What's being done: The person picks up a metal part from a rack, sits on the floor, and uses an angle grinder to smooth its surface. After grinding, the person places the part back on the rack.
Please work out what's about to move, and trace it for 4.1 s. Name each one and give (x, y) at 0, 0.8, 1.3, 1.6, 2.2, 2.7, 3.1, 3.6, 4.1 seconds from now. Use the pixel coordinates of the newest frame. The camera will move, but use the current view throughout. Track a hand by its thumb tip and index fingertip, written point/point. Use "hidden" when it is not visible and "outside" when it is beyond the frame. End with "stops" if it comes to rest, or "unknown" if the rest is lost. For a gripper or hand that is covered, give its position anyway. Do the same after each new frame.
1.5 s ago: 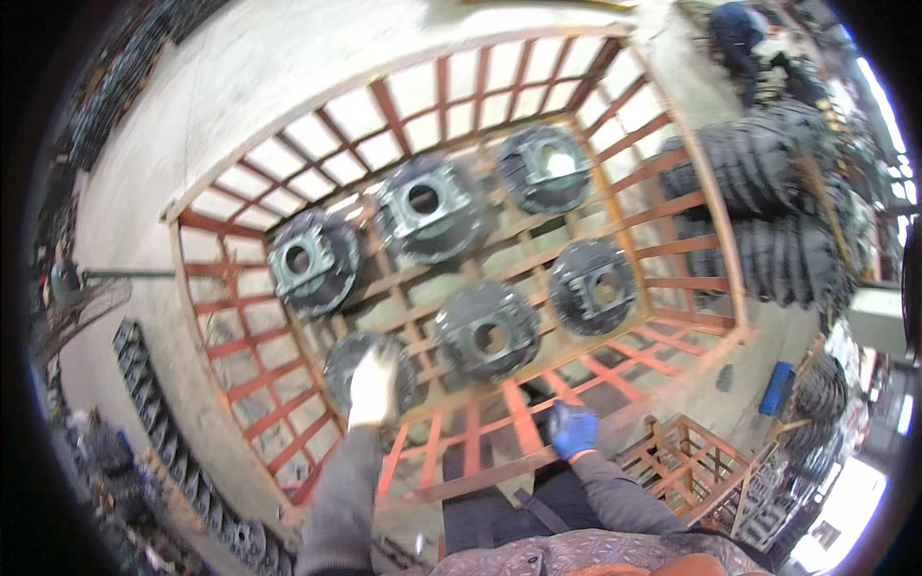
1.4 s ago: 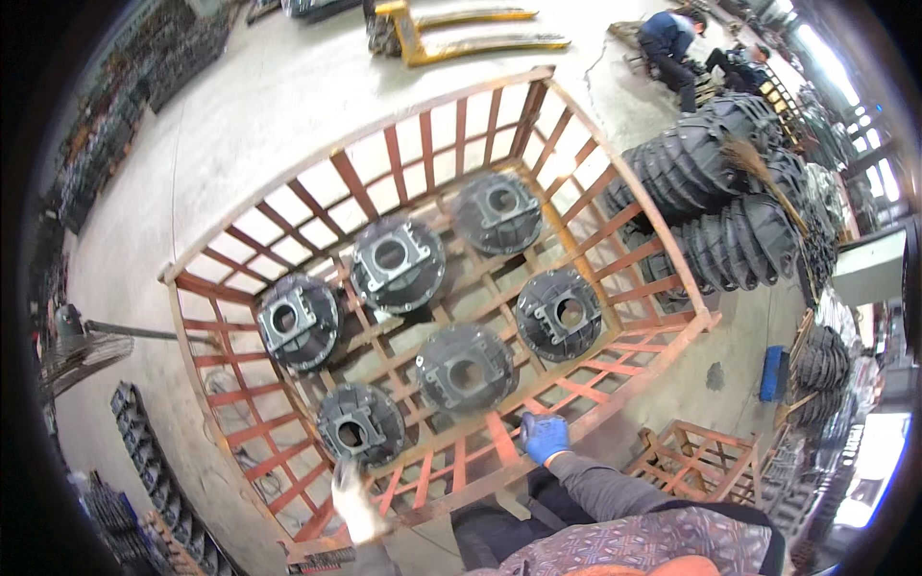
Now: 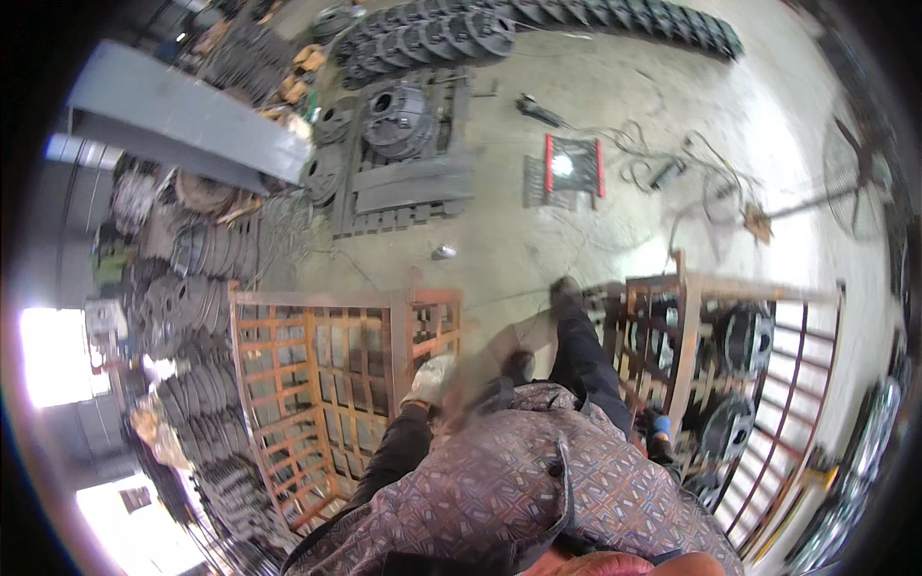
gray cast metal bell housing: (398, 120) (398, 120) (398, 120) (398, 120) (406, 122) (403, 144) (427, 178) (435, 186) (436, 182)
corded angle grinder: (540, 111) (540, 111) (540, 111) (540, 111) (540, 111) (540, 111) (540, 111) (540, 111) (524, 98)
left hand: (450, 368)/(452, 359) (469, 317)/(464, 314) (383, 205)/(380, 208) (543, 247)/(538, 255) (593, 115)/(602, 114) (570, 149)/(583, 156) (487, 189)/(491, 203) (444, 183)/(435, 187) (417, 163)/(414, 163)
right hand: (642, 404)/(638, 409) (626, 188)/(626, 195) (554, 113)/(557, 113) (442, 100)/(439, 98) (426, 114)/(420, 117) (406, 151)/(406, 150) (436, 174)/(434, 175) (450, 178)/(448, 179) (505, 116)/(508, 112)

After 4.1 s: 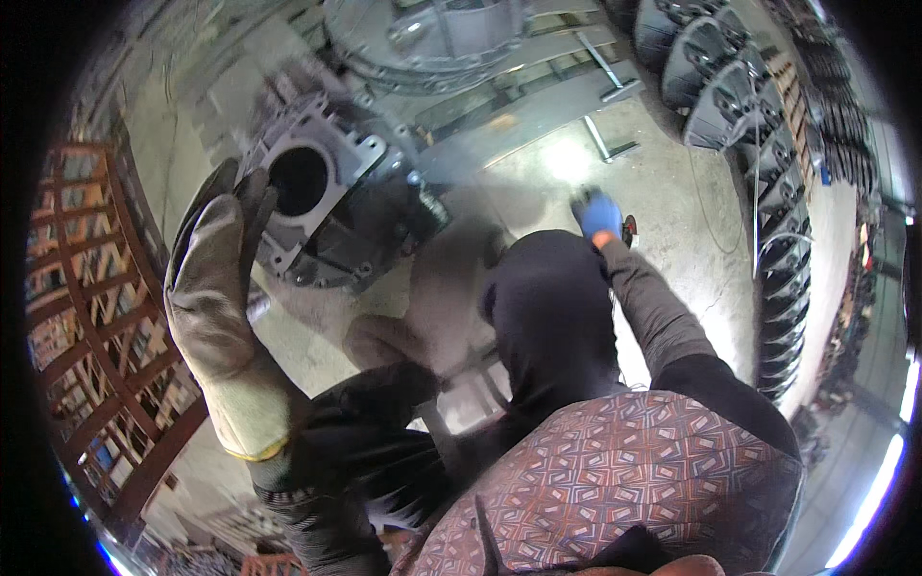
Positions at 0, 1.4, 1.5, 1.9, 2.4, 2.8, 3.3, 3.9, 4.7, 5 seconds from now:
corded angle grinder: (625, 233) (749, 540) (720, 512) (699, 478) (775, 256) (557, 213) (449, 246) (438, 249) stops
left hand: (218, 239)/(238, 198) (738, 466)/(745, 450) (723, 427)/(737, 422) (734, 345)/(748, 318) (125, 424)/(84, 391) (279, 228)/(305, 194) (367, 205)/(370, 194) (370, 202)/(369, 193) stops
right hand: (569, 200)/(580, 197) (732, 406)/(690, 363) (703, 362)/(686, 309) (700, 288)/(689, 258) (751, 223)/(761, 195) (564, 229)/(568, 201) (484, 275)/(472, 233) (476, 278)/(465, 237) stops

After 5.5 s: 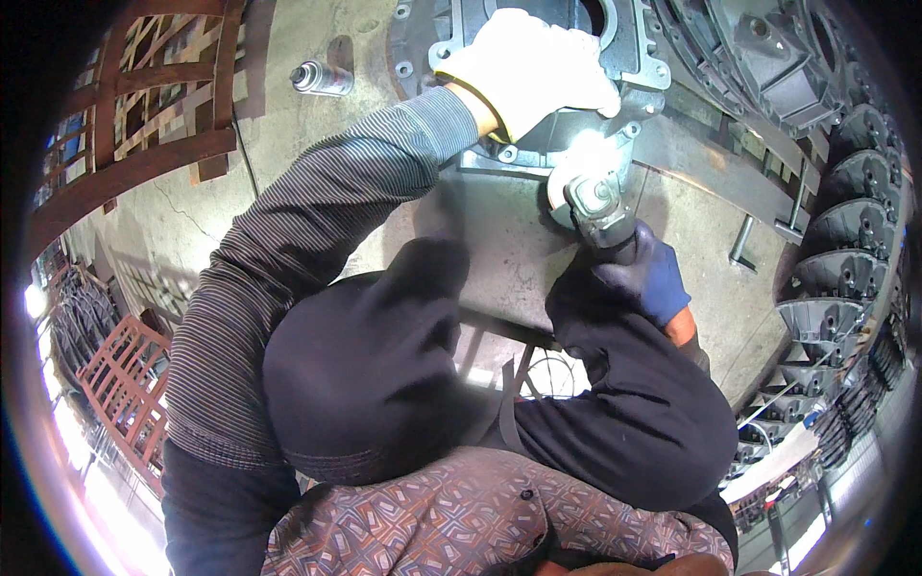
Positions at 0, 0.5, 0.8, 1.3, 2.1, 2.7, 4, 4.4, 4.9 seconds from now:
corded angle grinder: (599, 213) (598, 207) (600, 225) (582, 215) (581, 223) (586, 216) (582, 214) (586, 225) (585, 213)
left hand: (601, 98)/(585, 70) (591, 95)/(588, 100) (590, 95)/(592, 99) (584, 80)/(575, 50) (585, 89)/(585, 92) (591, 99)/(593, 102) (589, 94)/(585, 94) (588, 94)/(587, 97) (582, 88)/(581, 91)
right hand: (599, 270)/(619, 219) (595, 258)/(617, 213) (598, 279)/(617, 225) (584, 264)/(606, 216) (583, 273)/(606, 220) (584, 264)/(605, 216) (582, 264)/(602, 214) (588, 275)/(605, 221) (583, 261)/(605, 209)

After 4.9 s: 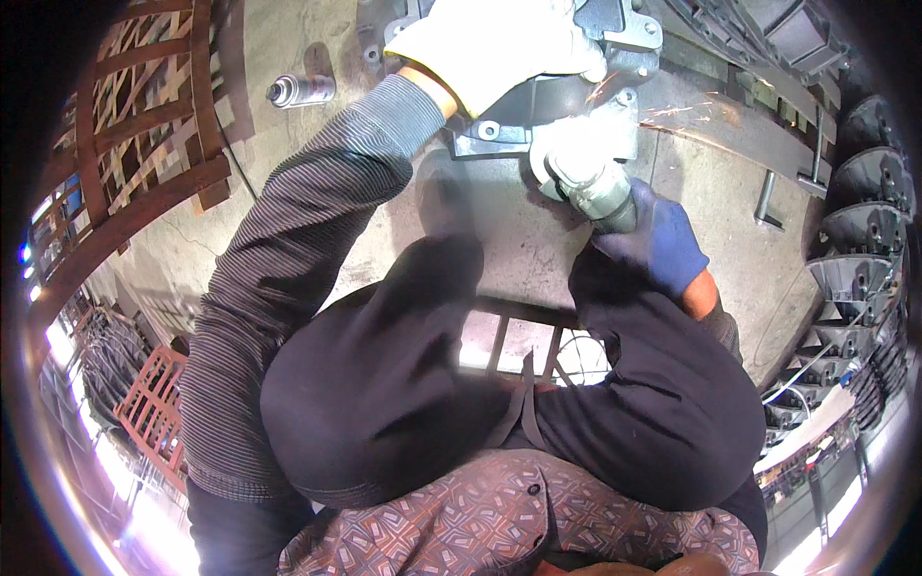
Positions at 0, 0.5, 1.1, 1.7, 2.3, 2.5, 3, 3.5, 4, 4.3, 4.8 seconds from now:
corded angle grinder: (596, 187) (596, 189) (598, 196) (595, 185) (598, 200) (595, 188) (598, 198) (597, 206) (580, 194) (582, 198) (581, 185)
left hand: (568, 54)/(568, 57) (576, 62)/(583, 65) (574, 58)/(575, 63) (572, 56)/(572, 62) (573, 57)/(562, 59) (575, 55)/(569, 59) (571, 55)/(567, 58) (566, 63)/(568, 63) (560, 61)/(560, 64) (563, 58)/(564, 63) (557, 52)/(545, 51)
right hand: (600, 240)/(617, 180) (604, 244)/(617, 182) (605, 247)/(617, 186) (600, 239)/(614, 176) (602, 251)/(617, 191) (600, 244)/(616, 182) (608, 254)/(619, 191) (610, 265)/(617, 202) (596, 250)/(603, 190) (599, 257)/(608, 198) (592, 243)/(606, 185)

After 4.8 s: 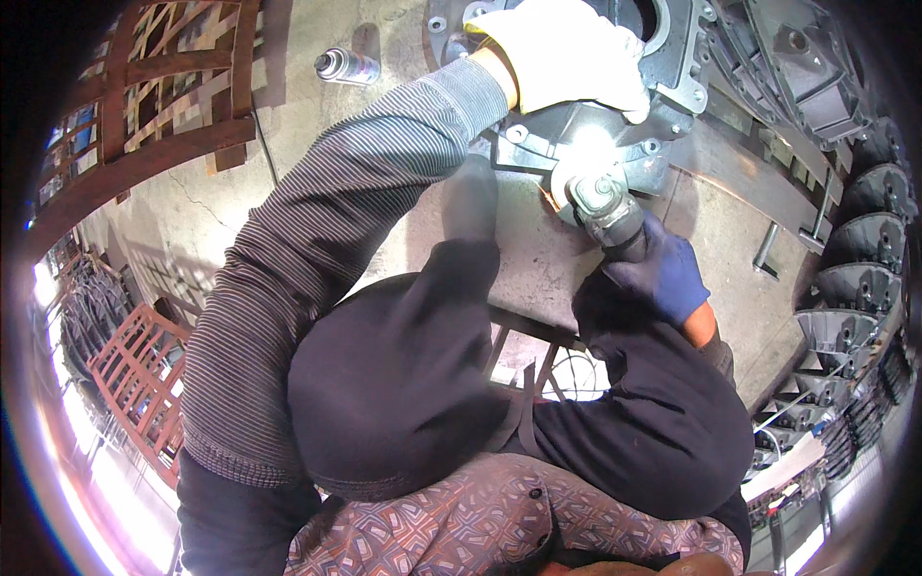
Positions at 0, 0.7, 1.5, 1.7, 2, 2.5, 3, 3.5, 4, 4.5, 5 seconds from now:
gray cast metal bell housing: (566, 63) (567, 66) (567, 66) (569, 65) (568, 65) (567, 69) (570, 70) (572, 68) (576, 78) (582, 55) (590, 64)
corded angle grinder: (606, 212) (604, 215) (610, 210) (607, 218) (606, 213) (604, 215) (604, 214) (608, 215) (604, 220) (633, 234) (655, 238)
left hand: (619, 86)/(606, 83) (621, 88)/(606, 80) (620, 87)/(607, 86) (623, 89)/(611, 87) (624, 90)/(611, 85) (625, 94)/(613, 89) (623, 95)/(617, 98) (621, 95)/(617, 99) (627, 98)/(622, 100) (623, 77)/(624, 74) (540, 179)/(573, 153)
right hand: (609, 267)/(629, 215) (608, 274)/(627, 219) (607, 264)/(628, 205) (609, 275)/(630, 220) (608, 270)/(629, 217) (605, 267)/(623, 212) (607, 269)/(626, 214) (609, 270)/(627, 215) (609, 272)/(628, 216) (634, 289)/(654, 236) (648, 294)/(665, 247)

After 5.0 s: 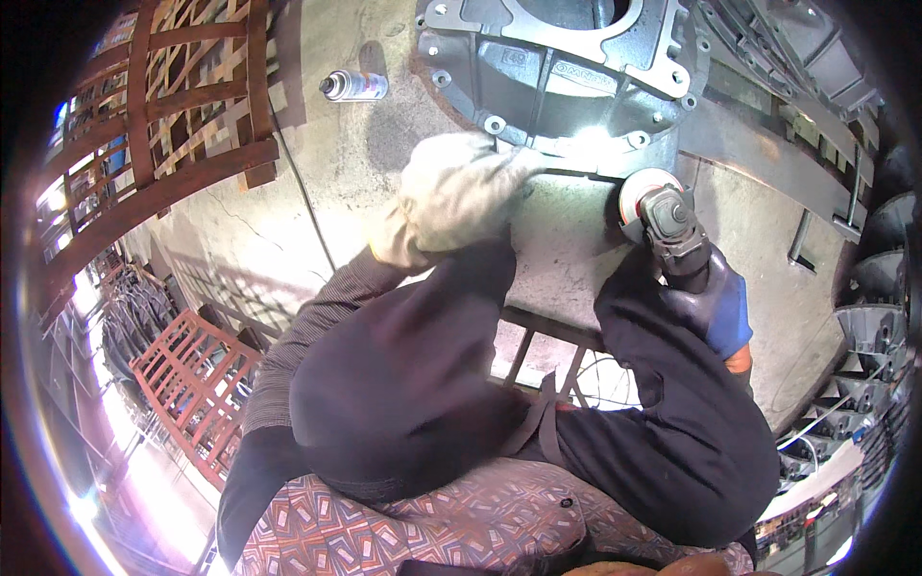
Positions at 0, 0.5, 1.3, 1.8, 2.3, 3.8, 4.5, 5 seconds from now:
corded angle grinder: (671, 232) (667, 229) (663, 202) (661, 194) (664, 198) (665, 211) (665, 199) (661, 196)
left hand: (531, 177)/(557, 148) (544, 191)/(572, 168) (641, 84)/(633, 44) (644, 80)/(634, 48) (646, 90)/(660, 62) (630, 64)/(609, 20) (634, 73)/(609, 21) (608, 52)/(605, 20)
right hand: (665, 293)/(684, 242) (665, 291)/(685, 238) (655, 265)/(682, 213) (646, 250)/(677, 207) (649, 257)/(679, 214) (650, 269)/(684, 224) (647, 255)/(683, 213) (644, 248)/(683, 214)

